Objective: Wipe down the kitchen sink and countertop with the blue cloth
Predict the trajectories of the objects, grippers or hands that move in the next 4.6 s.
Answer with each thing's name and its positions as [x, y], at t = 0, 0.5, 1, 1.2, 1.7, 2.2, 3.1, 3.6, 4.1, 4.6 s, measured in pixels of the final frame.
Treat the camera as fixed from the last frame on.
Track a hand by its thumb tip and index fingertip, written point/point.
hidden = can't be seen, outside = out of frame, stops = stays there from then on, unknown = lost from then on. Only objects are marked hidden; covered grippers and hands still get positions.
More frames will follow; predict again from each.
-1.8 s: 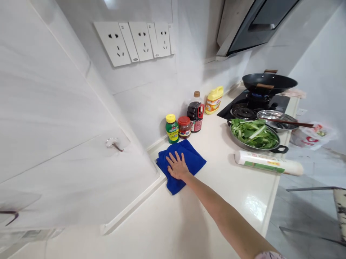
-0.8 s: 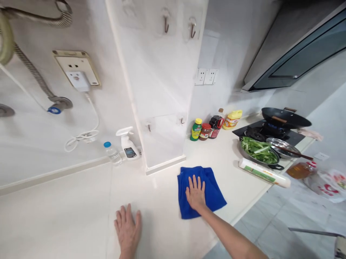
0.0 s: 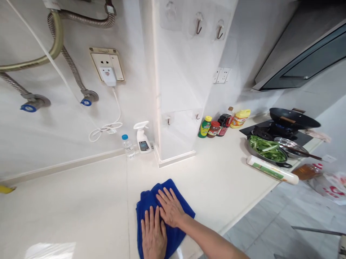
blue cloth: [162, 217] [165, 225] [166, 232] [168, 234] [172, 229] [170, 225] [172, 225] [199, 217] [195, 189] [193, 173]
left hand: [160, 223]/[158, 208] [158, 239]/[155, 223] [136, 226]/[137, 225] [139, 238]/[139, 236] [147, 207]/[144, 204] [161, 237]/[157, 220] [168, 223]/[167, 208] [196, 214]/[195, 198] [193, 187]/[192, 175] [191, 171]/[188, 162]
right hand: [159, 209]/[157, 194] [173, 199]/[170, 191] [168, 192]/[165, 191] [175, 206]/[169, 203] [190, 187]/[186, 182] [196, 215]/[192, 212] [176, 221]/[171, 205] [203, 215]/[199, 200] [199, 188]/[195, 176] [193, 170]/[191, 162]

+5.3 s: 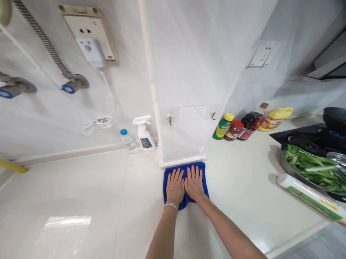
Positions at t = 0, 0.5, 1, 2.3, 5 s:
blue cloth: [185, 184] [162, 193] [116, 218] outside outside
right hand: [186, 179]/[188, 168] [162, 188]/[165, 175] [117, 211]/[117, 195] outside outside

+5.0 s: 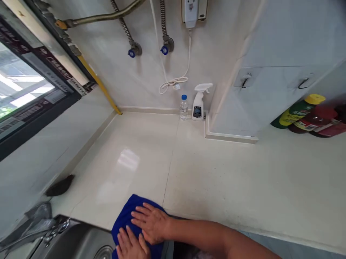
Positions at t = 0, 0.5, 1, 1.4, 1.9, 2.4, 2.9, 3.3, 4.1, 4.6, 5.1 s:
blue cloth: [139, 227] [154, 164] [193, 148] [239, 159] [289, 187] [312, 192] [304, 171] [307, 157] [314, 147] [292, 161] [274, 163]
left hand: [137, 238]/[127, 225] [158, 167]/[152, 158] [197, 151]/[194, 141] [241, 163]/[243, 151] [290, 190]/[299, 177] [310, 196]/[321, 186] [305, 173]/[307, 163] [310, 158]/[309, 149] [317, 146]/[319, 140] [296, 160]/[301, 151] [272, 168]/[281, 157]
right hand: [139, 237]/[132, 222] [159, 165]/[157, 156] [199, 151]/[199, 142] [247, 165]/[249, 155] [301, 194]/[305, 182] [324, 201]/[331, 190] [312, 173]/[317, 164] [316, 158]/[320, 151] [321, 149]/[327, 144] [299, 163]/[306, 155] [279, 168]/[279, 154]

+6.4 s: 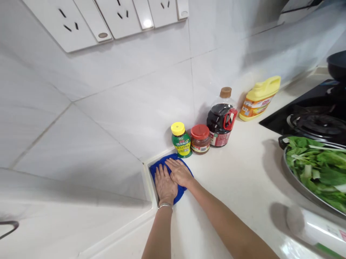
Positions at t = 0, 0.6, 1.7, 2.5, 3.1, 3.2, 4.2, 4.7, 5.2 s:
blue cloth: [171, 178] [181, 202] outside outside outside outside outside outside outside
left hand: [170, 174]/[164, 166] [178, 206]/[173, 191] outside outside outside/[132, 242] [144, 258]/[139, 238] outside unknown
right hand: [171, 172]/[165, 162] [180, 202]/[174, 185] outside/[157, 256] outside outside/[134, 243] outside/[142, 237] outside unknown

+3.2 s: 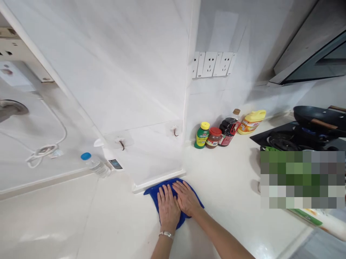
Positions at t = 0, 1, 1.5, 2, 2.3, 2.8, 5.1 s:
blue cloth: [174, 201] [192, 226] [210, 222] [228, 218] [223, 234] outside [74, 219]
left hand: [172, 197]/[169, 185] [188, 227]/[194, 214] unknown
right hand: [177, 196]/[171, 185] [200, 233]/[197, 213] unknown

